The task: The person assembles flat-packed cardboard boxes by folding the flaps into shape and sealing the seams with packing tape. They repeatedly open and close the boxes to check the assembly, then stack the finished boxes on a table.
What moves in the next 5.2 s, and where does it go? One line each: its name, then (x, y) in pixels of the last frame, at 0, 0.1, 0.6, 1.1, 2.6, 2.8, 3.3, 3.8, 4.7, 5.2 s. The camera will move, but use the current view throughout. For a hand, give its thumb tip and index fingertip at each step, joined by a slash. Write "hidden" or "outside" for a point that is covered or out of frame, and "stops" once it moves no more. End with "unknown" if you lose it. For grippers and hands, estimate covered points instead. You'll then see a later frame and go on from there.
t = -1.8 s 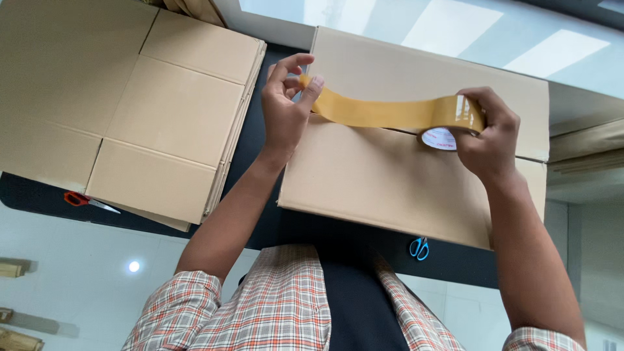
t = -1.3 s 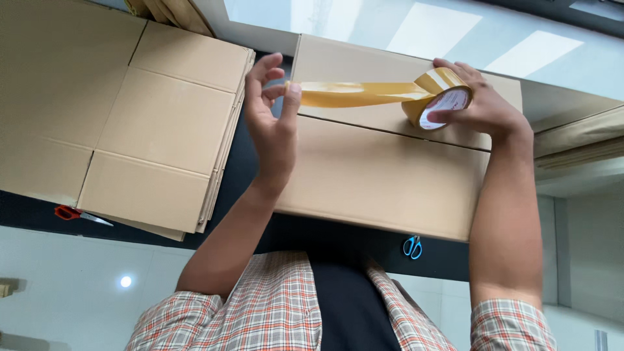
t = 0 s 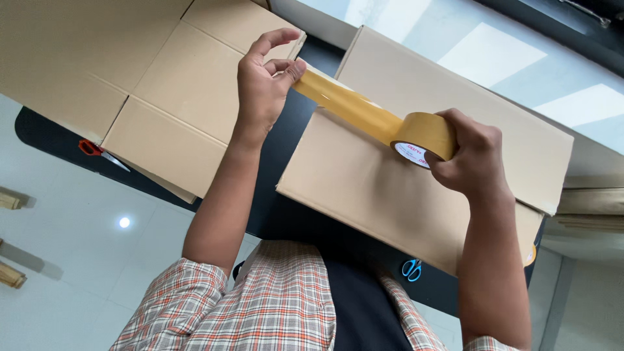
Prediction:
assembled cardboard box: (424, 156) (424, 156) (424, 156) (424, 156) (481, 161) (474, 155) (458, 154) (446, 156) (438, 161) (437, 156)
brown packing tape roll: (423, 141) (424, 142) (437, 145) (436, 159) (471, 120) (455, 132) (436, 133) (410, 134) (417, 149) (454, 155)
left hand: (305, 60)/(296, 35) (303, 63)/(293, 40) (288, 58)/(275, 34) (300, 81)/(289, 55) (375, 132)/(396, 83) (366, 127)/(382, 80) (372, 145)/(372, 87) (367, 140)/(357, 86) (365, 149)/(368, 113) (374, 156)/(345, 104)
right hand: (435, 155)/(436, 128) (438, 155)/(437, 131) (451, 156)/(448, 134) (448, 174)/(446, 146) (481, 126)/(482, 92) (463, 144)/(462, 108) (441, 148)/(457, 117) (410, 154)/(426, 128) (420, 157)/(434, 136) (465, 160)/(468, 144)

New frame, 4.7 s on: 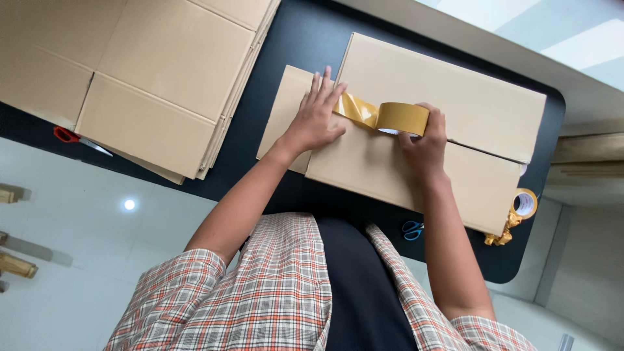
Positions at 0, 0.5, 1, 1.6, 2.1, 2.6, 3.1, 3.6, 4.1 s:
assembled cardboard box: (424, 132) (421, 126) (409, 119) (365, 114) (348, 109) (347, 109) (337, 107) (318, 102) (301, 100)
brown packing tape roll: (402, 120) (442, 123) (433, 117) (398, 117) (419, 127) (428, 123) (430, 125) (441, 128) (427, 139)
left hand: (347, 125)/(347, 84) (357, 132)/(322, 76) (385, 142)/(350, 77) (334, 132)/(306, 66) (313, 129)/(284, 59) (367, 136)/(334, 64) (387, 138)/(352, 68) (374, 129)/(328, 61) (380, 141)/(350, 68)
right hand: (406, 128)/(419, 104) (453, 128)/(456, 110) (423, 122)/(449, 102) (401, 128)/(418, 114) (435, 134)/(439, 119) (444, 132)/(448, 110) (442, 131)/(454, 108) (458, 145)/(461, 109) (439, 142)/(435, 125)

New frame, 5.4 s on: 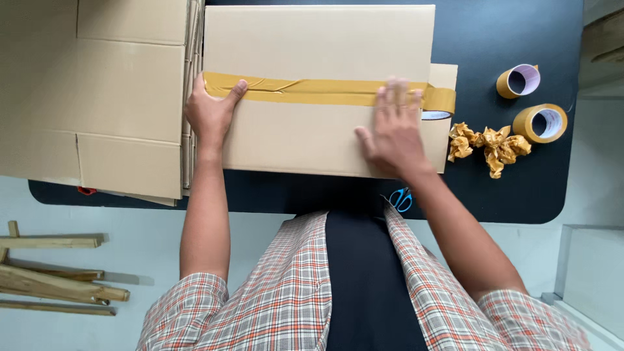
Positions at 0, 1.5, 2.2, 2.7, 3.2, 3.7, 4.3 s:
assembled cardboard box: (317, 93) (330, 123) stops
brown packing tape roll: (438, 103) (377, 129) (345, 98) (318, 107) (330, 107) (335, 109) (347, 101)
blue-handled scissors: (401, 198) (401, 198) (374, 179) (369, 178) (399, 172) (395, 134) (396, 137)
left hand: (248, 83)/(208, 72) (361, 136)/(352, 133) (351, 79)/(352, 68) (312, 102)/(310, 96) (320, 100)/(325, 97) (330, 107)/(331, 99) (331, 98)/(333, 96)
right hand: (357, 127)/(380, 91) (371, 132)/(374, 126) (359, 179)/(367, 185) (362, 186)/(364, 189) (349, 173)/(351, 188) (328, 131)/(335, 147) (327, 133)/(331, 152)

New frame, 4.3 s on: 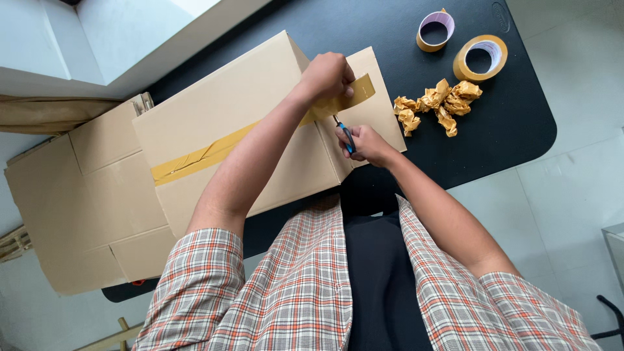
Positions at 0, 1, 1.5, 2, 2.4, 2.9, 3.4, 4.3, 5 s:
brown packing tape roll: (355, 92) (341, 35) (336, 39) (327, 45) (344, 67) (427, 138) (427, 167) stops
blue-handled scissors: (343, 133) (360, 164) stops
crumpled wad of brown tape: (437, 106) (437, 106) (437, 106) (437, 106) (437, 106) (437, 106) (437, 106) (405, 121) (338, 167)
left hand: (339, 91)/(341, 89) (332, 57)/(330, 47) (340, 59)/(339, 47) (333, 63)/(333, 53) (359, 77)/(359, 77) (332, 107)/(338, 102) (317, 159)/(320, 154) (354, 177)/(359, 167) (389, 144)/(388, 154)
right hand: (335, 129)/(344, 147) (349, 88)/(349, 92) (350, 94)/(357, 104) (344, 121)/(336, 94) (422, 80)/(403, 74) (427, 152)/(435, 144) (435, 177)/(450, 166) (416, 123)/(428, 122) (352, 200)/(404, 159)

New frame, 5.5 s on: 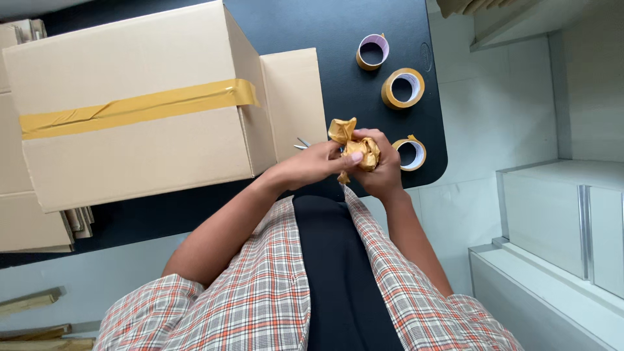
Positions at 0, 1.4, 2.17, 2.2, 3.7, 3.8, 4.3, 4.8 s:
assembled cardboard box: (141, 107) (141, 107) (141, 107) (141, 107) (170, 94) (178, 108) (209, 115) (212, 116)
crumpled wad of brown tape: (353, 148) (367, 26) (372, 52) (379, 34) outside stops
nearly empty tape roll: (371, 53) (371, 53) (383, 42) (383, 41) outside stops
left hand: (362, 153)/(362, 140) (256, 128)/(250, 134) (271, 92)/(268, 98) (271, 91)/(268, 98) (268, 73)/(268, 42) (272, 81)/(270, 52) (302, 85)/(293, 56) (296, 83)/(294, 56)
right hand: (346, 152)/(354, 133) (435, 37)/(396, 27) (377, 70)/(412, 36) (379, 55)/(422, 24) (298, 91)/(291, 101) (296, 98)/(298, 103) (315, 95)/(318, 102) (325, 126)/(331, 118)

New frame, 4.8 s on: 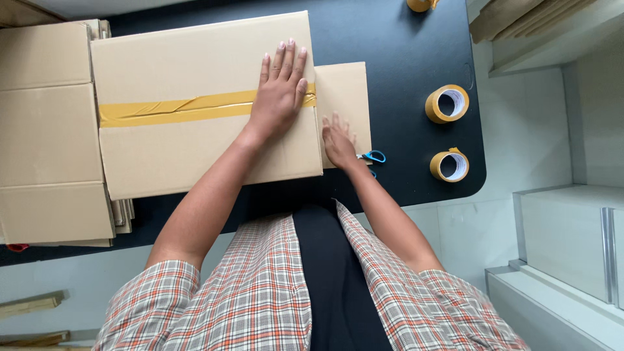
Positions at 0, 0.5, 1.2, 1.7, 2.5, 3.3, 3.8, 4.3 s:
assembled cardboard box: (210, 107) (220, 97) (217, 51) (305, 48) (282, 45) (255, 66) (243, 76) (183, 74)
blue-handled scissors: (369, 160) (405, 135) (410, 163) (418, 212) stops
left hand: (305, 80)/(304, 50) (234, 104)/(223, 74) (104, 66)/(76, 75) (139, 69)/(164, 71) outside unknown
right hand: (323, 125)/(323, 116) (400, 127)/(409, 110) (336, 59)/(346, 5) (153, 49)/outside (319, 4)/outside (361, 28)/(336, 34) (361, 89)/(360, 100) (350, 99)/(351, 96)

